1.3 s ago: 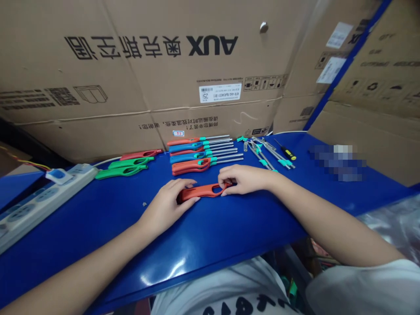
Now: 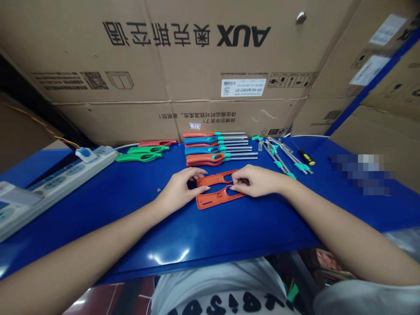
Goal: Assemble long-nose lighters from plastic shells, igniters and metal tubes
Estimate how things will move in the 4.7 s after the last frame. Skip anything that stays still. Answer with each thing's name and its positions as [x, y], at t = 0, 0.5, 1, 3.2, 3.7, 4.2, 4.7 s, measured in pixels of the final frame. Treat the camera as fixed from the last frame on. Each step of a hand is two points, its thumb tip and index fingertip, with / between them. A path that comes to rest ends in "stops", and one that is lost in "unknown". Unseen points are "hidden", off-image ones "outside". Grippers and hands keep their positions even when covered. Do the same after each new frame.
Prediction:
orange lighter shell half: [219, 198] [219, 195] [221, 194] [219, 192] [210, 192] [206, 192] [206, 192]
metal tube with teal tip and wired igniter: [276, 158] [276, 158] [278, 161] hidden [260, 150] [246, 166] [227, 188]
left hand: [211, 187]/[207, 174] [207, 183]/[207, 172] [213, 204]/[215, 197] [209, 198]/[212, 192] [192, 198]/[196, 191] [196, 167]/[205, 166] [214, 196]/[217, 188]
right hand: [232, 191]/[245, 189] [233, 190]/[244, 189] [266, 150]/[259, 146] unknown

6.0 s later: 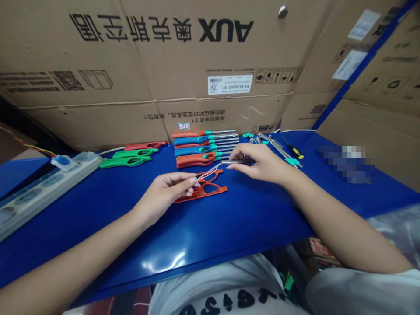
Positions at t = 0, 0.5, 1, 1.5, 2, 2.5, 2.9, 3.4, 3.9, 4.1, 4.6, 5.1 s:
metal tube with teal tip and wired igniter: [236, 162] [239, 178] [239, 185] [237, 186] [237, 187] [234, 189] [231, 188] stops
left hand: [200, 181]/[198, 177] [195, 186]/[200, 185] [196, 188]/[202, 187] [196, 188]/[201, 188] [197, 188]/[202, 188] [198, 189]/[203, 189] [197, 190]/[202, 189] [196, 189]/[201, 188] [195, 190]/[200, 189] [196, 189]/[201, 188] [200, 189]/[203, 189] [199, 190]/[202, 192]
right hand: [230, 167]/[232, 164] [232, 182]/[232, 181] [229, 188]/[230, 190] [231, 188]/[234, 189] [232, 187]/[234, 191] [219, 194]/[217, 188] [218, 195]/[219, 191] [216, 192]/[220, 188] [216, 189]/[222, 183] [215, 190]/[221, 184] [215, 192]/[221, 187] [215, 192]/[221, 188]

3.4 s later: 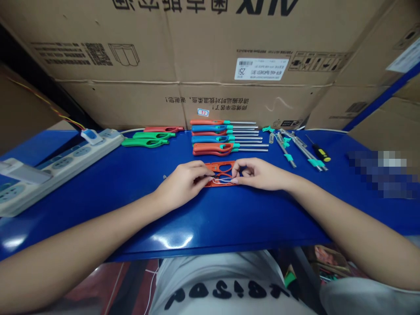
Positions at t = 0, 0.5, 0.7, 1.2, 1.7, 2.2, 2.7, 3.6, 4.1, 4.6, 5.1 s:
metal tube with teal tip and wired igniter: [248, 179] [248, 179] [248, 179] [247, 178] [247, 178] [248, 178] [249, 178] [250, 177] [250, 175] [249, 174] [253, 172]
left hand: [211, 177]/[216, 177] [211, 177]/[215, 177] [212, 177]/[216, 177] [215, 177]/[218, 178] [214, 178]/[217, 180] [213, 181]/[212, 181] [198, 191]/[212, 177] [213, 185]/[216, 182] [211, 186]/[218, 180] [213, 187]/[223, 172] [218, 190]/[225, 178]

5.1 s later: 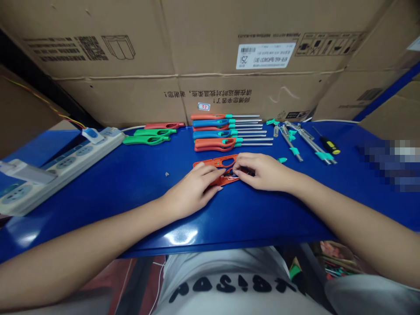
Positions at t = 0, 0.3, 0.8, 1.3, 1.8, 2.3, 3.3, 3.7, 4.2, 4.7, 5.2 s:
metal tube with teal tip and wired igniter: [257, 167] [258, 168] [255, 173] [251, 173] [251, 174] [250, 177] [251, 177] [256, 176] stops
left hand: [221, 187]/[229, 174] [221, 187]/[229, 173] [219, 187]/[228, 181] [217, 190]/[224, 182] [216, 193]/[228, 189] [215, 193]/[226, 190] [214, 195]/[226, 192] [212, 198]/[225, 191] [216, 194]/[226, 193] [220, 194]/[226, 192] [219, 196]/[223, 192]
right hand: [237, 173]/[236, 175] [237, 174]/[236, 177] [242, 181]/[243, 179] [236, 185]/[239, 178] [237, 185]/[237, 184] [236, 187]/[234, 187] [238, 186]/[238, 187] [242, 187]/[238, 190] [243, 186]/[238, 189] [245, 185]/[243, 187] [248, 184]/[245, 185]

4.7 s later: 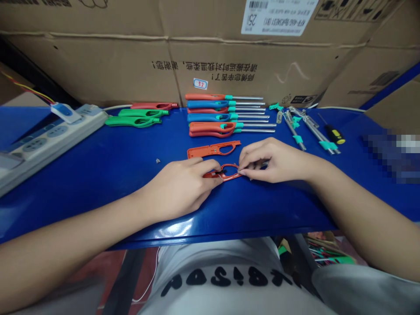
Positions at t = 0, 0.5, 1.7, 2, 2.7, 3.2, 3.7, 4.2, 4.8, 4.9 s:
metal tube with teal tip and wired igniter: [260, 164] [259, 164] [256, 166] [255, 165] [254, 164] [255, 165] [256, 166] [262, 162] [270, 168] [270, 168]
left hand: [216, 185]/[223, 182] [215, 187]/[219, 182] [218, 186]/[219, 182] [219, 187]/[221, 181] [215, 183]/[228, 182] [217, 183]/[227, 182] [215, 180]/[220, 172] [212, 176]/[216, 174] [214, 177]/[224, 172] [214, 176]/[224, 174]
right hand: [244, 175]/[241, 177] [247, 174]/[244, 175] [242, 175]/[244, 173] [239, 172]/[243, 174] [236, 173]/[244, 172] [236, 173]/[243, 172] [242, 180]/[242, 177] [242, 164]/[239, 160] [298, 131]/[288, 127] [299, 130]/[290, 125]

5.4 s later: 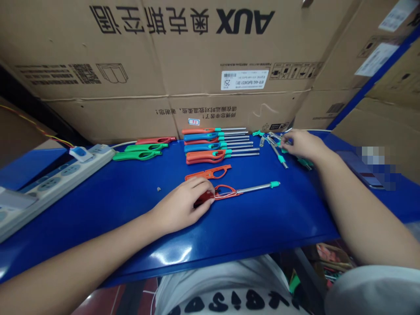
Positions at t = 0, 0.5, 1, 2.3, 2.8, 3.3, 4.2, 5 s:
metal tube with teal tip and wired igniter: [256, 188] [257, 190] [256, 191] [244, 192] hidden hidden hidden hidden
small teal plastic trigger: [281, 144] [248, 173] [244, 171] [224, 188] [220, 193] stops
right hand: [281, 146]/[282, 147] [250, 166]/[244, 165] [252, 172]/[251, 173] [233, 189]/[233, 191] [229, 192]/[230, 196] [228, 195]/[229, 199] stops

